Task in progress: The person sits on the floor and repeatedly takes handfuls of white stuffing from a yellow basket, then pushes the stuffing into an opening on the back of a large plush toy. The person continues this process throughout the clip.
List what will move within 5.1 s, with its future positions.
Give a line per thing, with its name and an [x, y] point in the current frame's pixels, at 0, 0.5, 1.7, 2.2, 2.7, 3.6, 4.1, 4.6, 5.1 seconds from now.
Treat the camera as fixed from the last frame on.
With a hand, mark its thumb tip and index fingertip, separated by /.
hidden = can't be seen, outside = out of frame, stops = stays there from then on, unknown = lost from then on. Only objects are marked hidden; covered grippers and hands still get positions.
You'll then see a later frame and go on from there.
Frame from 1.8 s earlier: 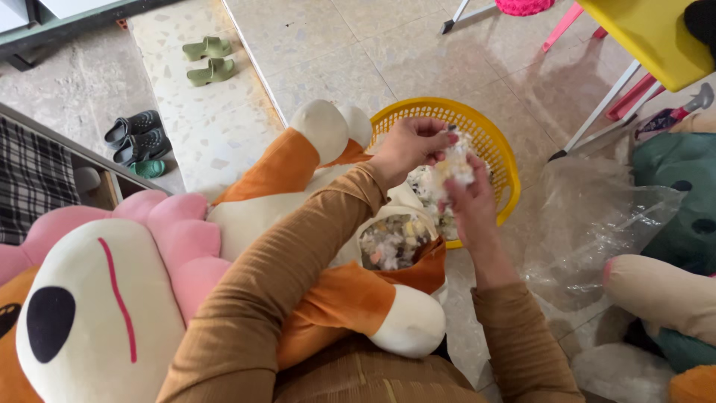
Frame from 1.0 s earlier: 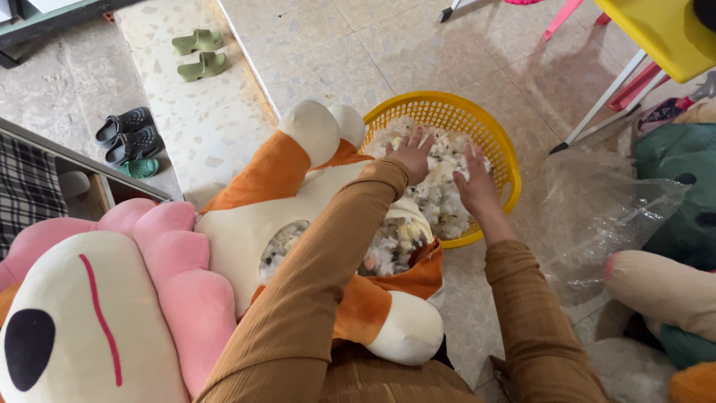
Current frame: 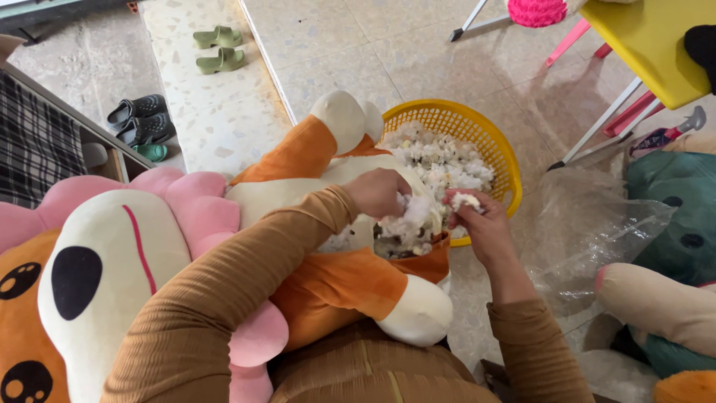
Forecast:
white fluffy stuffing: [423, 210] [471, 175] [461, 168] [396, 235] [438, 207] [406, 220] [405, 214] [414, 188] [408, 186]
left hand: [399, 209]/[406, 197] [412, 196]/[412, 188] [442, 163]/[455, 125] [387, 220]/[390, 215] [390, 226]/[389, 228] [391, 230]/[399, 211] [398, 227]/[398, 209] [405, 189]/[404, 175] [389, 179]/[382, 163]
right hand: [454, 201]/[448, 185] [467, 183]/[472, 171] [469, 171]/[483, 142] [405, 235]/[399, 212] [455, 187]/[457, 172] [465, 165]/[468, 157] [446, 187]/[452, 163] [424, 208]/[435, 169] [448, 194]/[448, 184]

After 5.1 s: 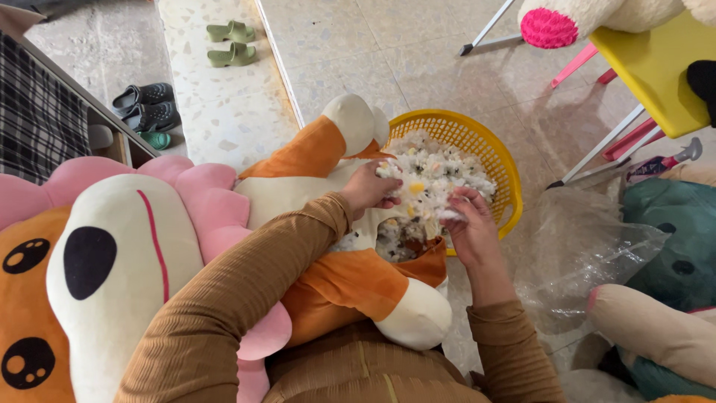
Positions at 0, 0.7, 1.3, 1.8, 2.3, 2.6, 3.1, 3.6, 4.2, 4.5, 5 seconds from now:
white fluffy stuffing: [418, 190] [408, 181] [416, 183] [507, 180] [471, 186] [410, 238] [418, 211] [421, 212] [466, 194] [442, 182] [442, 182]
left hand: [401, 183]/[394, 166] [406, 202]/[402, 171] [419, 198]/[414, 180] [437, 166]/[440, 153] [440, 194]/[439, 192] [392, 227]/[395, 226] [415, 212]/[415, 194] [423, 214]/[419, 191] [421, 210]/[417, 206] [403, 226]/[402, 223] [399, 209]/[406, 195]
right hand: [458, 201]/[458, 192] [485, 191]/[487, 183] [437, 206]/[457, 164] [486, 181]/[490, 169] [464, 194]/[460, 186] [420, 243]/[413, 216] [447, 217]/[445, 211] [437, 216]/[436, 205] [463, 201]/[477, 183] [436, 221]/[437, 195] [383, 256]/[384, 220]

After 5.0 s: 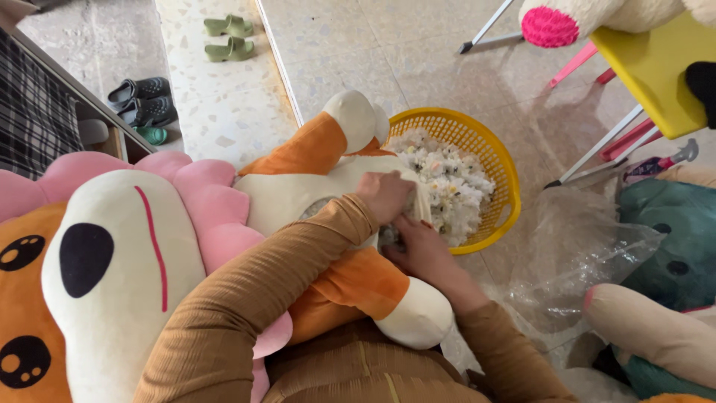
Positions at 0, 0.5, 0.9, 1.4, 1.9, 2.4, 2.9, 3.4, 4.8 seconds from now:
white fluffy stuffing: [445, 181] [445, 181] [445, 181] [432, 208] [474, 186] [448, 174] [420, 197] [413, 168] [463, 179]
left hand: [403, 205]/[410, 190] [397, 203]/[405, 190] [397, 203]/[396, 197] [391, 204]/[408, 190] [397, 208]/[401, 200] [407, 211]/[413, 203] [426, 197]/[421, 186] [412, 168]/[413, 157] [433, 207]/[445, 168]
right hand: [386, 250]/[388, 215] [416, 221]/[418, 207] [381, 231]/[385, 216] [448, 203]/[445, 194] [475, 179]/[479, 173] [444, 200]/[441, 188] [422, 202]/[428, 184] [487, 182]/[492, 177] [474, 190]/[478, 179]

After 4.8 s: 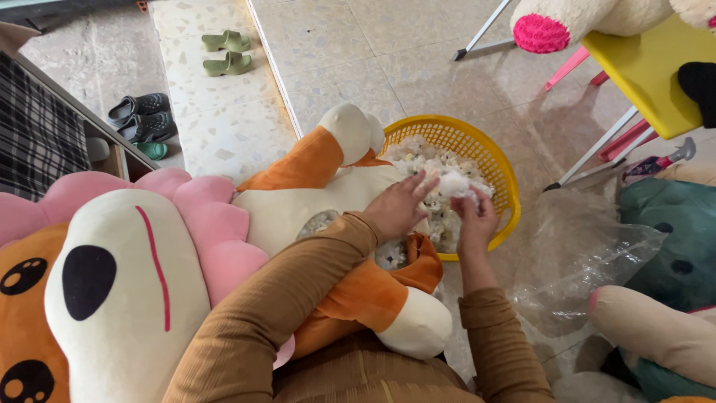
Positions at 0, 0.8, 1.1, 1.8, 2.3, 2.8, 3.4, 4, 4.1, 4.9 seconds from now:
white fluffy stuffing: [455, 186] [456, 190] [456, 190] [456, 190] [456, 190] [419, 255] [435, 244] [417, 230] [425, 221] [499, 190]
left hand: [426, 214]/[437, 176] [415, 222]/[419, 211] [424, 204]/[422, 198] [413, 227]/[411, 219] [393, 236]/[391, 227] [407, 267]/[418, 252] [416, 242]/[427, 229] [417, 221]/[416, 206] [415, 236]/[411, 207] [439, 224]/[432, 192]
right hand: [467, 196]/[470, 185] [397, 266]/[389, 246] [403, 264]/[406, 239] [404, 261]/[403, 249] [397, 257]/[409, 211] [425, 274]/[424, 238] [435, 243]/[434, 231] [435, 217]/[429, 208] [427, 224]/[423, 213] [497, 189]/[497, 179]

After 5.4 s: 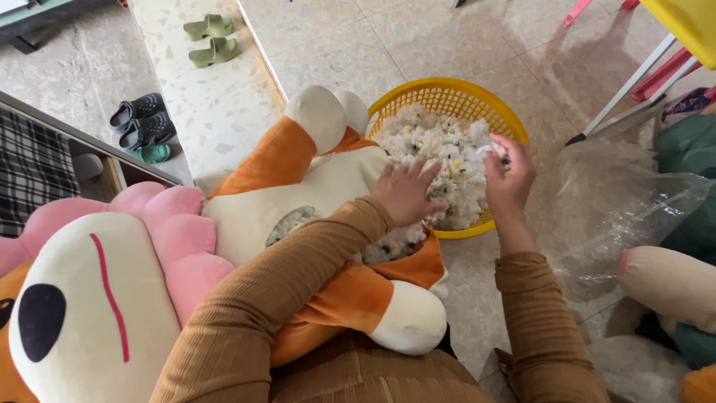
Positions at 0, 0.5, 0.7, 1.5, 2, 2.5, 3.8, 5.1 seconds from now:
white fluffy stuffing: [494, 154] [436, 170] [436, 170] [404, 208] [464, 194] [442, 167] [427, 195] [392, 224]
left hand: [440, 208]/[436, 165] [438, 175]/[431, 141] [403, 186]/[398, 183] [402, 179]/[402, 156] [416, 143]/[437, 133] [425, 179]/[440, 140] [392, 247]/[394, 233] [402, 212]/[404, 195]
right hand: [490, 154]/[493, 138] [437, 184]/[448, 148] [410, 230]/[414, 185] [411, 218]/[411, 196] [448, 193]/[453, 167] [444, 184]/[456, 146] [431, 198]/[426, 195] [416, 238]/[412, 211]

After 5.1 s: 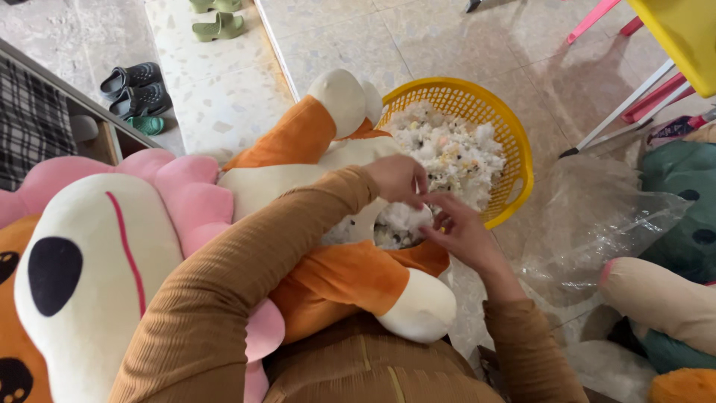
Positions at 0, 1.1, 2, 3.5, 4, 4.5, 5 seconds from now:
white fluffy stuffing: [407, 217] [407, 209] [429, 188] [447, 161] [440, 162] [403, 218] [423, 197]
left hand: [417, 207]/[419, 191] [425, 201]/[419, 175] [423, 180]/[417, 173] [430, 207]/[433, 178] [421, 193]/[416, 191] [388, 222]/[389, 201] [404, 201]/[400, 186]
right hand: [430, 233]/[428, 207] [462, 192]/[463, 185] [431, 190]/[433, 181] [450, 158]/[453, 139] [439, 186]/[432, 189] [397, 222]/[398, 210] [464, 186]/[468, 183]

